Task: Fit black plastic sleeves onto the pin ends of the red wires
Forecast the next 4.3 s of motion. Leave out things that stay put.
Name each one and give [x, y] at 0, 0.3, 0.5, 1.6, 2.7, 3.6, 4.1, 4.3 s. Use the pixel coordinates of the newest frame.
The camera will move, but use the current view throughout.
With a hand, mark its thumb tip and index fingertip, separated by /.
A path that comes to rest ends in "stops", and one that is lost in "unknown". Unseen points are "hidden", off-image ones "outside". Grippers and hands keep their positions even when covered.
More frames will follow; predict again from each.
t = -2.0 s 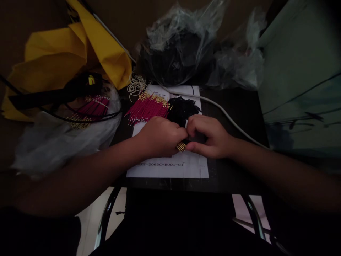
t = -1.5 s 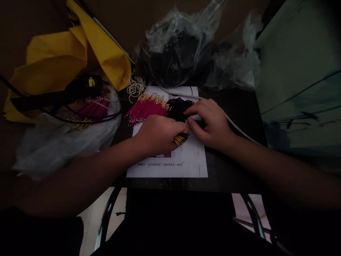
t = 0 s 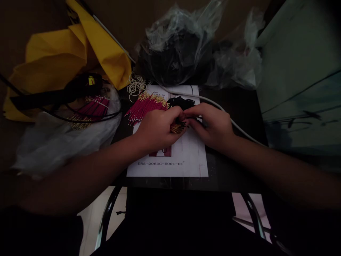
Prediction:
bundle of red wires with gold pins: [177, 127] [177, 129] [175, 128] [173, 124] [180, 137] [181, 143] stops
black plastic sleeve: hidden hidden hidden hidden [194, 125] [194, 144] stops
left hand: [186, 127]/[181, 123] [189, 128]/[183, 125] [189, 129]/[184, 128] [193, 125]/[188, 130] [193, 133]/[186, 132] [192, 139]/[187, 137] stops
right hand: [191, 121]/[184, 116] [190, 125]/[186, 122] [191, 127]/[186, 124] unknown

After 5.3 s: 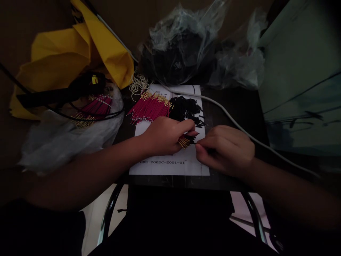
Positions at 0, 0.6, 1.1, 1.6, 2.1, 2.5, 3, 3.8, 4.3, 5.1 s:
bundle of red wires with gold pins: [185, 141] [185, 141] [185, 138] [184, 138] [185, 139] [183, 139] [184, 139] [174, 116] [177, 119] [185, 142]
left hand: [192, 138]/[189, 135] [189, 139]/[185, 134] [188, 138]/[190, 134] [191, 138]/[190, 135] [191, 138]/[192, 136] [196, 137]/[192, 136] [192, 138]/[193, 137] [197, 114]/[185, 126] [199, 121]/[190, 128] [192, 142]/[193, 137]
right hand: [197, 147]/[201, 151] [192, 144]/[195, 136] [195, 146]/[194, 139] [199, 146]/[193, 142] [200, 146]/[192, 141] [198, 138]/[200, 134] [197, 150]/[196, 144] [179, 145]/[181, 122] [180, 158]/[186, 121] [198, 157]/[196, 148]

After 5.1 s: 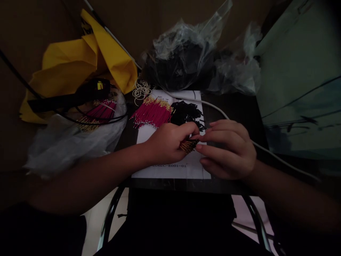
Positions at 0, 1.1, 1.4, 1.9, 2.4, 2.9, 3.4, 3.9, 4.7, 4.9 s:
black plastic sleeve: hidden hidden [203, 133] [206, 133] [199, 144] [198, 145] [196, 144] hidden hidden hidden
left hand: [194, 145]/[194, 141] [192, 143]/[194, 140] [201, 140]/[195, 139] [197, 140]/[194, 138] [192, 144]/[193, 140] [191, 143]/[192, 139] [193, 142]/[191, 138] [191, 142]/[189, 138] [192, 142]/[193, 137] [190, 143]/[193, 138]
right hand: [200, 160]/[198, 151] [200, 152]/[197, 145] [200, 139]/[201, 131] [206, 137]/[207, 132] [199, 147]/[200, 144] [199, 147]/[199, 144] [197, 147]/[201, 146] [197, 149]/[200, 145] [197, 153]/[187, 127] [198, 155]/[184, 125]

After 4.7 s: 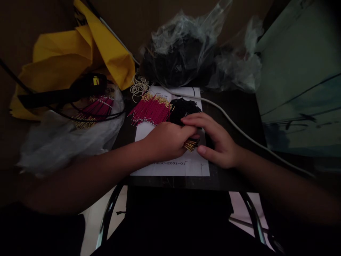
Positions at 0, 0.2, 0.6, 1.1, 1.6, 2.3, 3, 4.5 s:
bundle of red wires with gold pins: [190, 144] [190, 145] [190, 149] [188, 143] [183, 129] [186, 136] [186, 136] [184, 141]
black plastic sleeve: hidden hidden hidden hidden hidden [202, 125] [200, 126] [200, 134]
left hand: [191, 140]/[192, 135] [189, 141]/[192, 136] [192, 142]/[194, 138] [190, 138]/[190, 134] [186, 128]/[188, 124] [190, 133]/[187, 132] [186, 135]/[187, 132] [197, 138]/[197, 136]
right hand: [196, 151]/[187, 124] [198, 152]/[183, 122] [195, 154]/[182, 121] [193, 147]/[185, 119] [194, 131]/[195, 124] [202, 130]/[206, 124] [203, 127]/[202, 127] [201, 136]/[203, 134]

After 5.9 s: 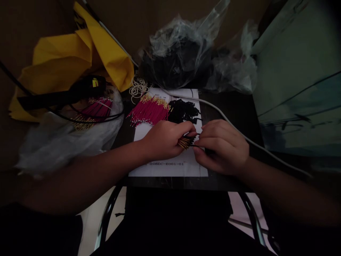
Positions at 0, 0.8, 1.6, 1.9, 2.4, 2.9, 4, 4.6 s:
black plastic sleeve: hidden hidden hidden hidden hidden hidden [205, 132] [194, 145]
right hand: [194, 149]/[196, 148] [190, 150]/[193, 130] [192, 144]/[191, 123] [192, 144]/[191, 127] [196, 148]/[193, 147] [196, 149]/[194, 151] [205, 138]/[207, 142] [195, 149]/[199, 152]

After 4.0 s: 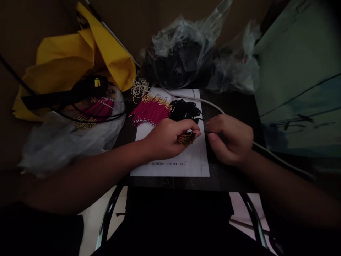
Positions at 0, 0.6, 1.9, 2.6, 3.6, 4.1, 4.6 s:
bundle of red wires with gold pins: [185, 139] [186, 141] [186, 141] [186, 143] [188, 146] [176, 120] [176, 122]
black plastic sleeve: [207, 132] [196, 145] [195, 143] hidden hidden hidden hidden
left hand: [196, 138]/[197, 135] [190, 142]/[194, 138] [189, 142]/[192, 137] [189, 141]/[188, 136] [187, 143]/[188, 138] [197, 119]/[195, 131] [199, 122]/[183, 136]
right hand: [208, 139]/[209, 142] [197, 149]/[201, 152] [194, 149]/[199, 150] [195, 144]/[199, 144] [196, 148]/[203, 149] [186, 153]/[194, 125] [182, 154]/[186, 135]

